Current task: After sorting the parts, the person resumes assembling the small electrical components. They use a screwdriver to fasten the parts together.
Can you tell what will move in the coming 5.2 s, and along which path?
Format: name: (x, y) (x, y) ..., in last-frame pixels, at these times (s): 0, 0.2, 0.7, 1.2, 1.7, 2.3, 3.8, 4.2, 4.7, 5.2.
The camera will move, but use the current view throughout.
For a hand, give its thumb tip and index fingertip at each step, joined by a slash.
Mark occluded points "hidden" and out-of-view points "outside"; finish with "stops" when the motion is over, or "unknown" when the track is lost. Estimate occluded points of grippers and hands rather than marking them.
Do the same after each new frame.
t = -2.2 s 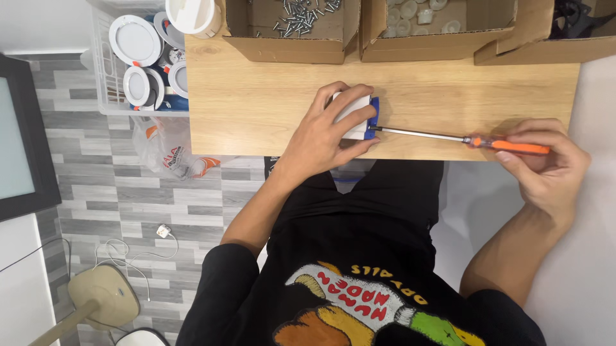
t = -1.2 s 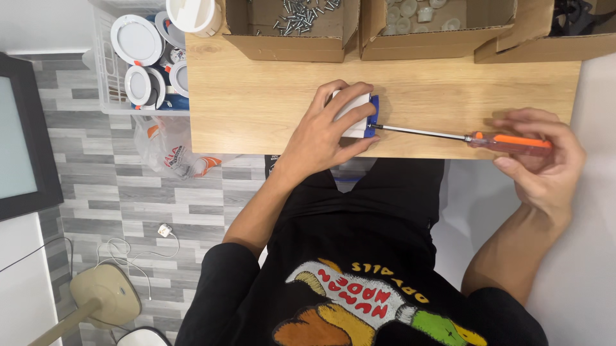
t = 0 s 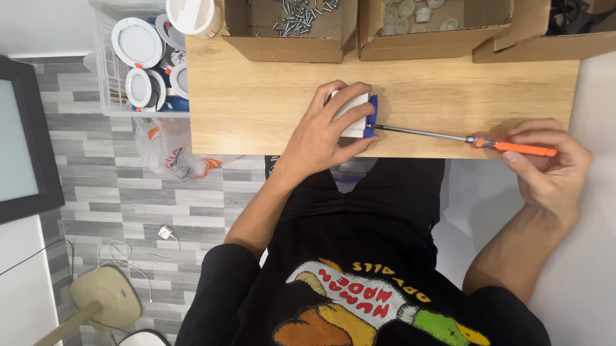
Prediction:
left hand: (378, 134)/(371, 112) (378, 134)/(371, 112) (378, 135)/(371, 113) (379, 135)/(370, 113) (373, 133)/(377, 120) (324, 75)/(339, 87) (379, 133)/(377, 116) (379, 136)/(379, 120) stops
right hand: (505, 152)/(520, 140) (493, 154)/(529, 131) (502, 154)/(519, 143) (498, 157)/(507, 142) (509, 156)/(518, 144) (512, 156)/(520, 147) (537, 151)/(537, 144) (532, 153)/(532, 147) (524, 146)/(516, 149) (502, 164)/(529, 148)

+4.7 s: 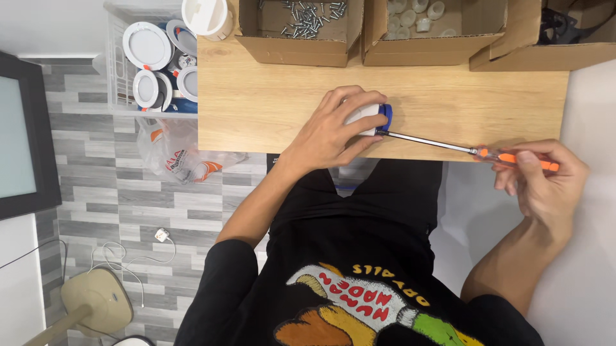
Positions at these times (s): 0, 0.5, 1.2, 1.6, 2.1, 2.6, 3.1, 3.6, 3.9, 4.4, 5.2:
right hand: (521, 148)/(514, 152) (500, 166)/(526, 150) (501, 167)/(534, 146) (514, 152)/(510, 149) (503, 164)/(535, 140) (511, 157)/(516, 146) (526, 146)/(508, 154) (497, 165)/(523, 152) (517, 150)/(504, 152) (497, 167)/(524, 155) (503, 166)/(518, 143)

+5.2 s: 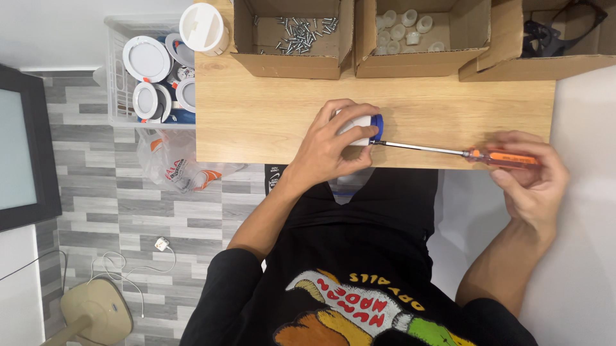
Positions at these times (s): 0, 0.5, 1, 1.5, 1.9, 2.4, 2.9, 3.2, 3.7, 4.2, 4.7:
right hand: (494, 172)/(508, 150) (498, 167)/(511, 161) (504, 156)/(496, 156) (506, 168)/(506, 140) (502, 169)/(517, 157) (506, 157)/(498, 156) (491, 173)/(521, 152) (508, 153)/(496, 160) (491, 171)/(516, 145) (497, 166)/(510, 159) (504, 156)/(495, 153)

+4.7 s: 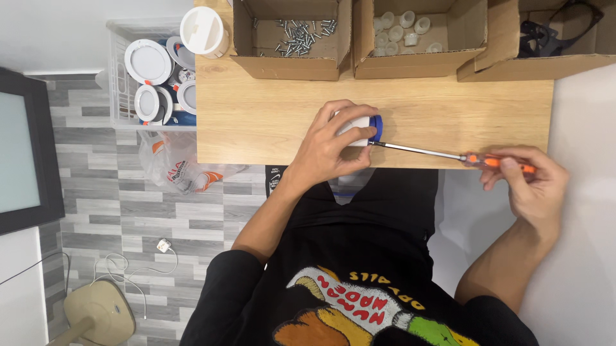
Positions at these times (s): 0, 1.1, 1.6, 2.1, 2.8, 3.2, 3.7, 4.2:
orange-handled screwdriver: (472, 160) (479, 159) (490, 161) (481, 156) (488, 148) (487, 158) (481, 164) (479, 165)
left hand: (368, 140)/(373, 134) (364, 142)/(368, 144) (373, 140)/(370, 134) (340, 52)/(320, 51) (371, 147)/(371, 113) (374, 151)/(372, 131) (371, 154)/(373, 142) (371, 155)/(374, 143)
right hand: (503, 156)/(495, 153) (505, 172)/(521, 167) (520, 175)/(537, 171) (511, 167)/(522, 165) (524, 162)/(536, 154) (531, 162)/(538, 160) (522, 165)/(530, 162) (522, 163)/(530, 163)

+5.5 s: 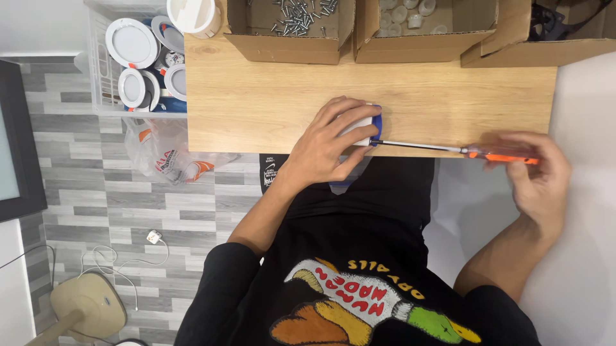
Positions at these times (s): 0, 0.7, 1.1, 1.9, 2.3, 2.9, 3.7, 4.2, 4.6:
right hand: (510, 159)/(504, 138) (492, 164)/(511, 158) (508, 147)/(496, 156) (510, 146)/(493, 145) (501, 153)/(503, 149) (495, 155)/(496, 143) (486, 170)/(509, 144) (497, 159)/(509, 153) (483, 172)/(509, 156)

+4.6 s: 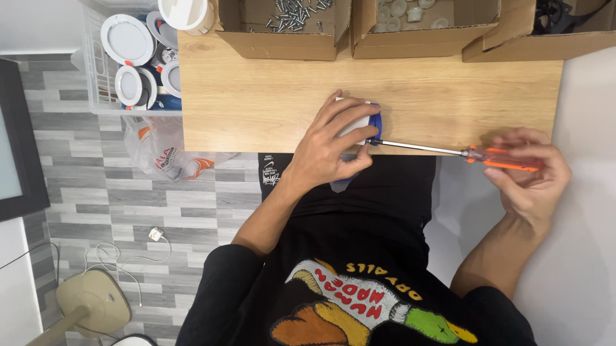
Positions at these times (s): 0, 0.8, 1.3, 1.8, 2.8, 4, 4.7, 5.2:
orange-handled screwdriver: (472, 154) (474, 153) (475, 155) (478, 156) (498, 112) (460, 102) stops
left hand: (366, 142)/(374, 135) (364, 141)/(373, 136) (365, 142)/(372, 136) (367, 140)/(372, 140) (370, 146)/(367, 146) (319, 1)/(308, 11) (373, 125)/(372, 107) (356, 109)/(371, 100)
right hand: (485, 171)/(513, 155) (489, 166)/(520, 150) (498, 166)/(513, 159) (496, 168)/(516, 151) (516, 117)/(538, 110) (467, 110)/(485, 100) (468, 104)/(486, 95) (363, 150)/(372, 98)

